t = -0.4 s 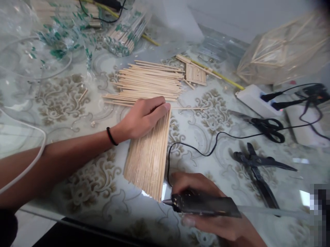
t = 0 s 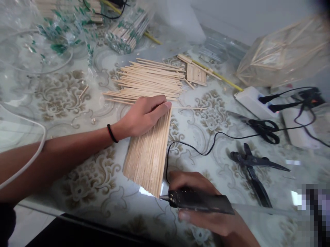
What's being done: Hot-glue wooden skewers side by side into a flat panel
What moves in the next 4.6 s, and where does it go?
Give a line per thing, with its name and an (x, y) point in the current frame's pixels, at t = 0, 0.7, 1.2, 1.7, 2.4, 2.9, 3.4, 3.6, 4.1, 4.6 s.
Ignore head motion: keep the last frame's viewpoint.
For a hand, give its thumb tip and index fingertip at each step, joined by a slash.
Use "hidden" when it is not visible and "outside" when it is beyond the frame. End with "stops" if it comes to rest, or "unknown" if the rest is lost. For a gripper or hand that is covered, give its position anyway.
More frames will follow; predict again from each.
flat panel of wooden skewers: (148, 151) (145, 152) (145, 151) (146, 153) (147, 154) (149, 155) (149, 156) (147, 158) (155, 177) (153, 178)
black hot glue gun: (198, 201) (197, 202) (197, 198) (199, 193) (200, 190) (200, 184) (201, 189) (203, 190) (209, 208) (206, 207)
left hand: (170, 103)/(154, 113) (170, 103)/(154, 114) (169, 104)/(154, 114) (169, 104)/(154, 114) (171, 105)/(157, 116) (172, 105)/(157, 117) (173, 105)/(157, 117) (174, 105)/(158, 117) (182, 116)/(168, 128) (182, 115)/(166, 128)
right hand: (179, 220)/(173, 203) (178, 217)/(173, 200) (176, 211)/(172, 195) (174, 198)/(173, 187) (174, 195)/(173, 180) (174, 188)/(171, 174) (174, 196)/(171, 179) (181, 201)/(174, 184) (181, 221)/(171, 196) (179, 219)/(172, 196)

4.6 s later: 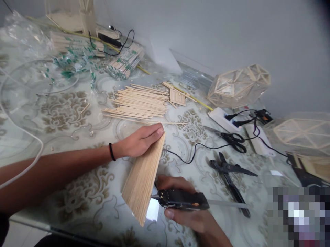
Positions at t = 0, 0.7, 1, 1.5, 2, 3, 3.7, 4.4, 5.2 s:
flat panel of wooden skewers: (142, 176) (142, 176) (143, 178) (143, 183) (142, 184) (142, 184) (142, 186) (136, 179) (124, 185)
black hot glue gun: (183, 200) (184, 194) (186, 192) (187, 192) (186, 189) (188, 184) (190, 180) (182, 176) (176, 180)
left hand: (165, 129)/(154, 140) (165, 130)/(155, 140) (166, 132)/(156, 141) (168, 136)/(157, 146) (168, 138)/(158, 148) (168, 138)/(157, 148) (168, 139)/(157, 147) (164, 140)/(151, 146) (154, 139)/(142, 148)
right hand: (165, 217)/(160, 199) (165, 206)/(162, 190) (167, 202)/(164, 187) (168, 201)/(165, 186) (168, 198)/(165, 179) (168, 190)/(168, 172) (170, 182)/(169, 172) (166, 184)/(165, 162) (157, 188)/(159, 165)

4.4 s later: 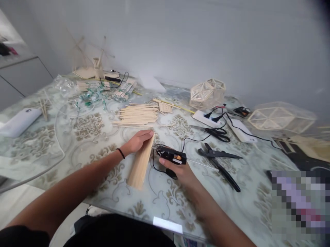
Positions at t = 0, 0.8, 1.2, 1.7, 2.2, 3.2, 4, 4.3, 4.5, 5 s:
flat panel of wooden skewers: (140, 163) (132, 165) (132, 167) (132, 169) (132, 170) (132, 173) (132, 173) (131, 174) (131, 174) (119, 166)
black hot glue gun: (171, 156) (166, 158) (163, 160) (165, 158) (165, 157) (170, 155) (172, 152) (172, 152) (172, 151) (188, 151)
left hand: (155, 133)/(148, 140) (148, 131)/(141, 140) (148, 132)/(142, 140) (149, 133)/(142, 141) (150, 134)/(143, 142) (151, 135)/(143, 144) (152, 137)/(144, 145) (152, 137)/(143, 145) (153, 139)/(144, 146) (139, 136)/(130, 141)
right hand: (160, 160)/(160, 151) (154, 163)/(155, 153) (151, 165)/(153, 160) (153, 162)/(156, 156) (153, 160)/(156, 156) (157, 157)/(160, 150) (159, 154)/(162, 150) (160, 152)/(162, 149) (160, 151)/(160, 148) (185, 153)/(183, 144)

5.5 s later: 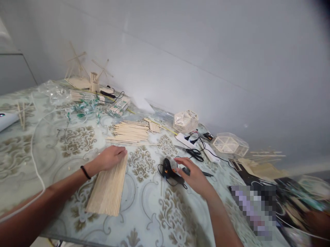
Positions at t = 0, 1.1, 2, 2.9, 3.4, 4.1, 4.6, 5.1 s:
flat panel of wooden skewers: (108, 185) (115, 186) (119, 185) (119, 187) (120, 188) (120, 188) (120, 188) (121, 191)
single wooden skewer: hidden (144, 177) (137, 184) (135, 184) (135, 185) (134, 185) (135, 186) (135, 188)
left hand: (126, 152)/(119, 158) (127, 154)/(125, 159) (131, 156)/(133, 156) (132, 158)/(134, 157) (133, 159)/(135, 158) (132, 159)/(137, 157) (133, 160)/(137, 158) (134, 161)/(138, 160)
right hand: (176, 167)/(172, 160) (144, 171)/(146, 160) (137, 179)/(139, 161) (133, 180)/(137, 162) (137, 174)/(137, 163) (135, 175)/(136, 165) (135, 175)/(137, 163) (136, 174)/(138, 162)

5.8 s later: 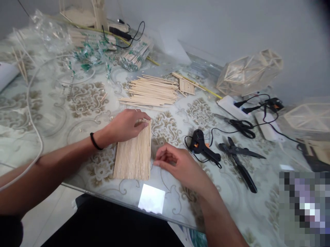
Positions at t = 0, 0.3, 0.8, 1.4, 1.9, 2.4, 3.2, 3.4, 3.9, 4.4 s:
flat panel of wooden skewers: (133, 150) (133, 145) (133, 143) (135, 139) (136, 137) (138, 138) (144, 135) (152, 130) (153, 128) (146, 130)
left hand: (146, 123)/(149, 120) (144, 118)/(148, 116) (142, 115)/(144, 114) (141, 110)/(143, 107) (139, 108)/(141, 106) (140, 105)/(136, 109) (138, 104)/(134, 106) (139, 100)/(136, 104) (139, 96)/(135, 100) (139, 99)/(134, 103)
right hand: (151, 161)/(158, 160) (145, 181)/(155, 175) (148, 169)/(152, 174) (150, 166)/(154, 173) (152, 161)/(154, 171) (159, 159)/(162, 169) (171, 148)/(169, 156) (189, 136)/(183, 141) (191, 136)/(187, 147) (193, 134)/(184, 142)

